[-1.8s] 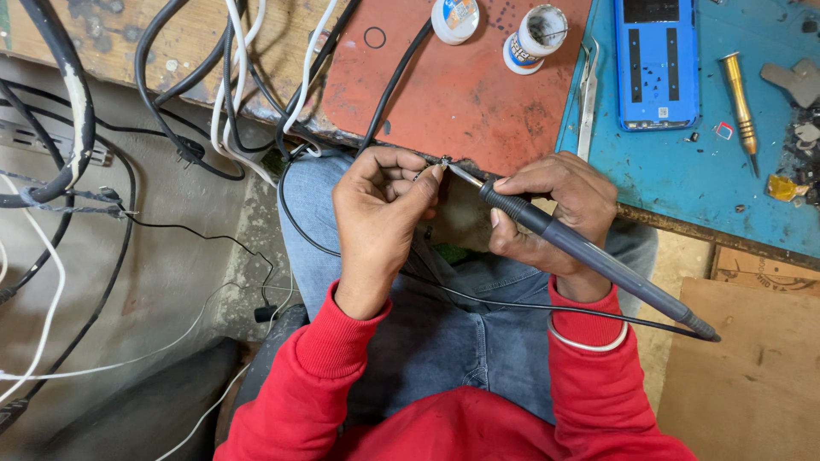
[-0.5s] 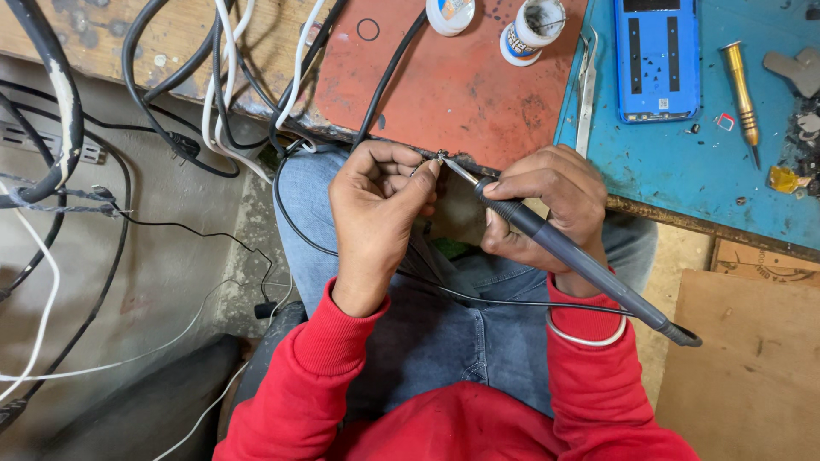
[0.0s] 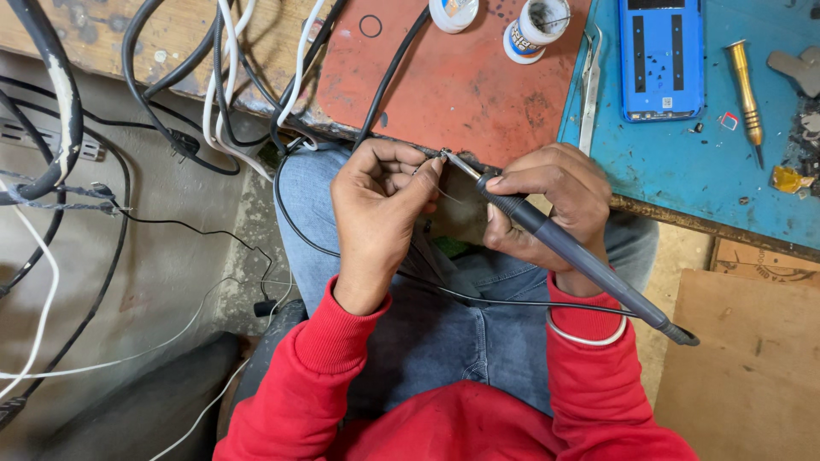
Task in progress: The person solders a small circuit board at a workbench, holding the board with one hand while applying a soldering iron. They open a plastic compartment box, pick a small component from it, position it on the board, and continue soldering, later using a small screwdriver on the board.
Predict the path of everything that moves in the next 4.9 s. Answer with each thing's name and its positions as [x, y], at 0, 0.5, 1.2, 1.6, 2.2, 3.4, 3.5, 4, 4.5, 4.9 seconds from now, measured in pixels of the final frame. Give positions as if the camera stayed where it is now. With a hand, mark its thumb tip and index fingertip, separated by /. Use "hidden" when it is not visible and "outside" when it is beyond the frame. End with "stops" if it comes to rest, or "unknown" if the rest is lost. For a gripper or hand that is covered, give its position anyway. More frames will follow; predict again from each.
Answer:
right hand: [478, 204]/[503, 184] [481, 203]/[499, 185] [482, 202]/[498, 183] [483, 201]/[498, 185] [479, 210]/[499, 187] [483, 209]/[498, 187] [483, 207]/[503, 185] [488, 200]/[508, 180] [481, 209]/[493, 188] [506, 198]/[524, 182]

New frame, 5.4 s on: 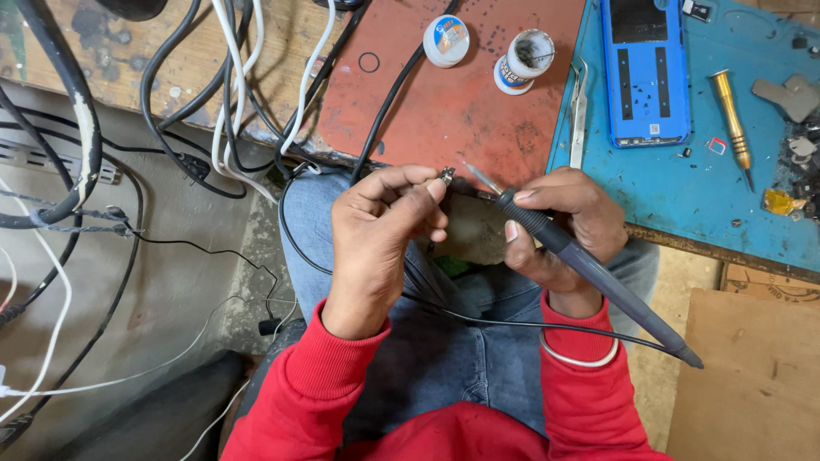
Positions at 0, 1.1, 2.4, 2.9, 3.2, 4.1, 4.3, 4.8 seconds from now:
grey soldering iron: [575, 257] [569, 245] [582, 203] [590, 213] [601, 215] [602, 224] [603, 219] [597, 224]
small black circuit board: [442, 177] [459, 189] [416, 146] [447, 143] [451, 143] [440, 152] stops
left hand: [430, 187]/[432, 176] [441, 203]/[446, 181] [407, 157]/[402, 136] [446, 145]/[449, 129] [446, 156]/[448, 132] [445, 188]/[453, 155] stops
right hand: [512, 214]/[532, 192] [512, 209]/[531, 178] [501, 153]/[508, 146] [532, 169]/[549, 142] [512, 182]/[527, 159] [497, 196]/[517, 163] [497, 198]/[516, 163] [504, 192]/[514, 162]

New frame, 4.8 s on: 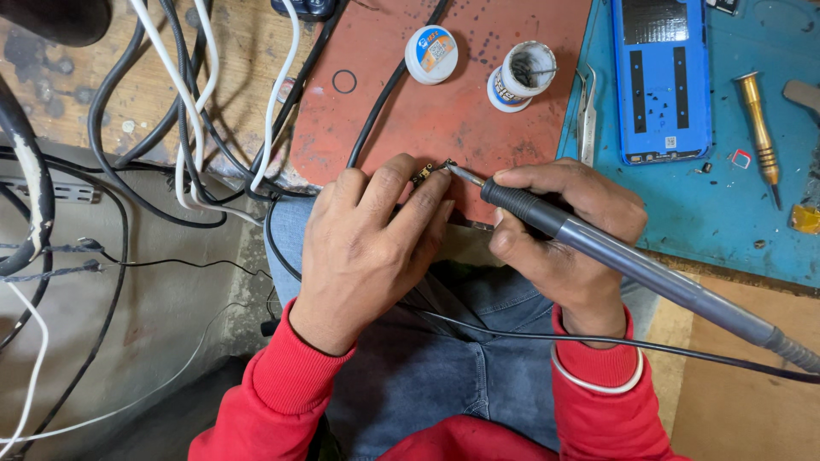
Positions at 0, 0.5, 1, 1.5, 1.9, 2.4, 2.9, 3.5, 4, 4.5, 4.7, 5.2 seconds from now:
grey soldering iron: [605, 248] [607, 252] [610, 254] [522, 237] [522, 238] [604, 254] [600, 263] [621, 277] [622, 277] [619, 280] stops
small black circuit board: [429, 172] [432, 170] [435, 174] [442, 179] [445, 184] [464, 191] [455, 189] [462, 174] stops
left hand: [439, 211]/[445, 172] [434, 205]/[443, 173] [434, 198]/[417, 166] [432, 199]/[428, 165] [432, 197]/[432, 175] [450, 227]/[448, 193] [447, 207]/[432, 180] [458, 188]/[447, 155] [457, 179]/[449, 159] stops
right hand: [502, 211]/[512, 179] [501, 214]/[517, 185] [510, 217]/[534, 186] [478, 193]/[496, 170] [474, 197]/[500, 172] [580, 217]/[583, 158] [540, 201]/[553, 180] [538, 221]/[563, 191] [530, 222]/[551, 202] [528, 225]/[544, 202] [526, 228]/[544, 204] [521, 227]/[540, 205]

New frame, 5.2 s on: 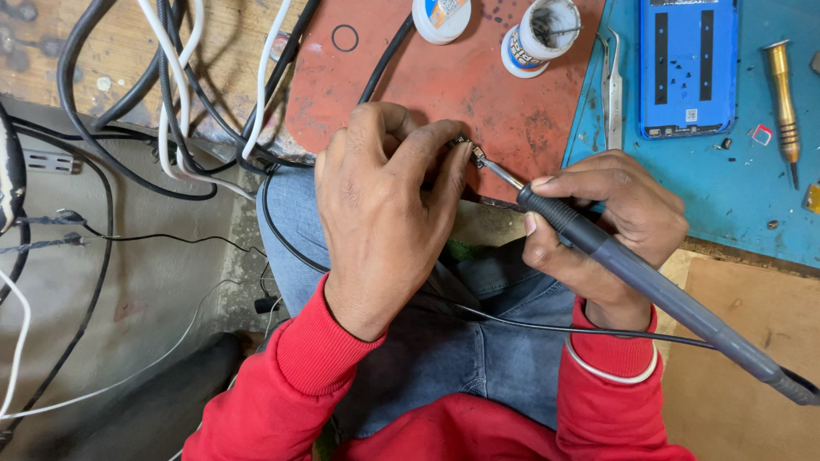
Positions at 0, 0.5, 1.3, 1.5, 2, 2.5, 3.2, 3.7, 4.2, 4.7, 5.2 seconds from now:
grey soldering iron: [624, 262] [623, 263] [622, 263] [621, 262] [635, 257] [634, 245] [609, 250] [601, 249] [601, 252] [601, 254] [613, 259]
small black circuit board: [470, 149] [470, 148] [471, 149] [470, 148] [462, 146] [468, 135] [458, 139] [457, 138] [459, 139] [458, 141] [479, 142]
left hand: [463, 152]/[455, 130] [462, 153]/[455, 130] [463, 152]/[456, 129] [461, 154]/[454, 128] [458, 156]/[451, 123] [454, 169]/[454, 144] [457, 158]/[441, 129] [460, 155]/[441, 128] [459, 154]/[441, 129] [459, 157]/[443, 132] [491, 178]/[447, 152]
right hand: [527, 204]/[548, 181] [531, 204]/[553, 181] [531, 207]/[550, 183] [530, 205]/[547, 184] [550, 203]/[574, 174] [546, 192]/[570, 167] [523, 193]/[548, 169] [514, 190]/[536, 167] [513, 195]/[539, 169] [511, 199]/[539, 173] [527, 193]/[555, 173]

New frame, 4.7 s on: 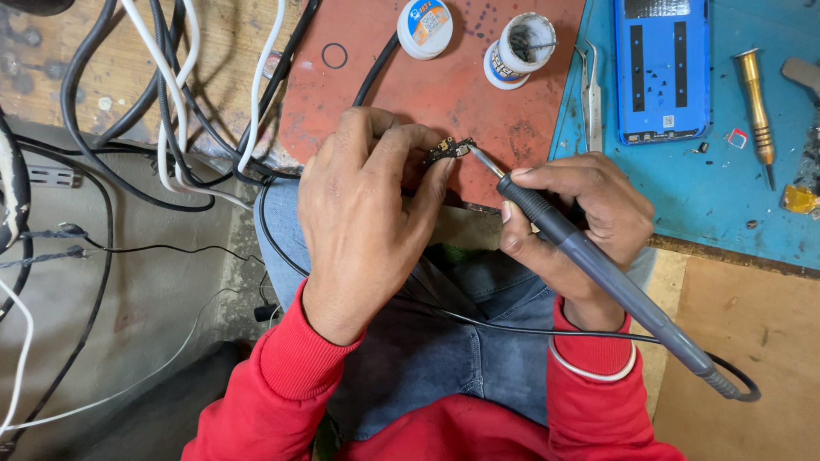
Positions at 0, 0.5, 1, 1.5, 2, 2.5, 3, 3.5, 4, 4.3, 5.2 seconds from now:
grey soldering iron: [588, 256] [600, 261] [662, 155] [585, 127] [607, 118] [626, 199] [558, 225] [543, 226] [547, 223] [613, 181] [647, 245]
small black circuit board: [447, 150] [467, 150] [463, 153] [466, 153] [469, 150] stops
thin blue applicator stick: [542, 46] [542, 46] [542, 46] [543, 48] [543, 45] [540, 143] [503, 156] [496, 157] [504, 161] [564, 89] [535, 48]
left hand: [448, 165]/[432, 141] [480, 184]/[436, 160] [467, 178]/[439, 153] [467, 179]/[446, 151] [467, 180]/[449, 153] [469, 177]/[448, 151] [471, 177]/[451, 149] [473, 176]/[451, 150] [470, 174]/[452, 148] [470, 176]/[450, 147] [461, 166]/[485, 119]
right hand: [501, 205]/[526, 179] [516, 198]/[542, 178] [603, 84]/[639, 68] [559, 72]/[580, 52] [588, 60]/[594, 46] [577, 135]/[630, 131] [528, 174]/[561, 173] [516, 171]/[538, 170] [527, 176]/[551, 166] [593, 103]/[633, 102] [612, 198]/[658, 160]

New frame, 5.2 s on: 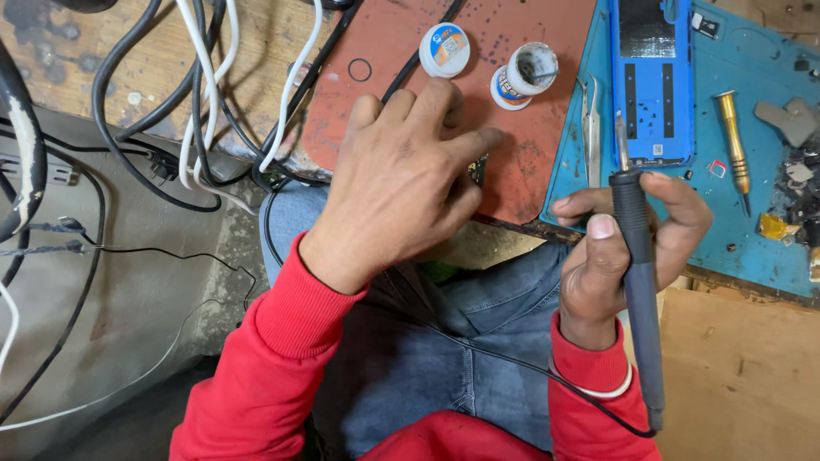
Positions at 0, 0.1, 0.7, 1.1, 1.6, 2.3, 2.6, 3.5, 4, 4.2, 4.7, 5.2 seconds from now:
grey soldering iron: [638, 262] [643, 264] [609, 268] [606, 270] [618, 253] [606, 257] [607, 259] [610, 257] [614, 264] [606, 260] [599, 258] [540, 226]
left hand: [467, 181]/[491, 137] [470, 180]/[474, 150] [461, 221]/[454, 174] [463, 223]/[457, 175] [466, 223]/[457, 172] [465, 220]/[456, 174] [466, 221]/[456, 173] [467, 220]/[457, 174] [466, 227]/[453, 162] [466, 224]/[456, 167] [466, 224]/[456, 162] [464, 212]/[454, 164]
right hand: [606, 217]/[647, 184] [604, 218]/[642, 183] [522, 216]/[541, 197] [515, 217]/[537, 194] [511, 207]/[532, 187] [496, 208]/[523, 179] [499, 207]/[522, 182] [503, 208]/[524, 185] [502, 218]/[528, 187] [499, 214]/[525, 187] [495, 206]/[519, 180] [500, 172]/[543, 158]

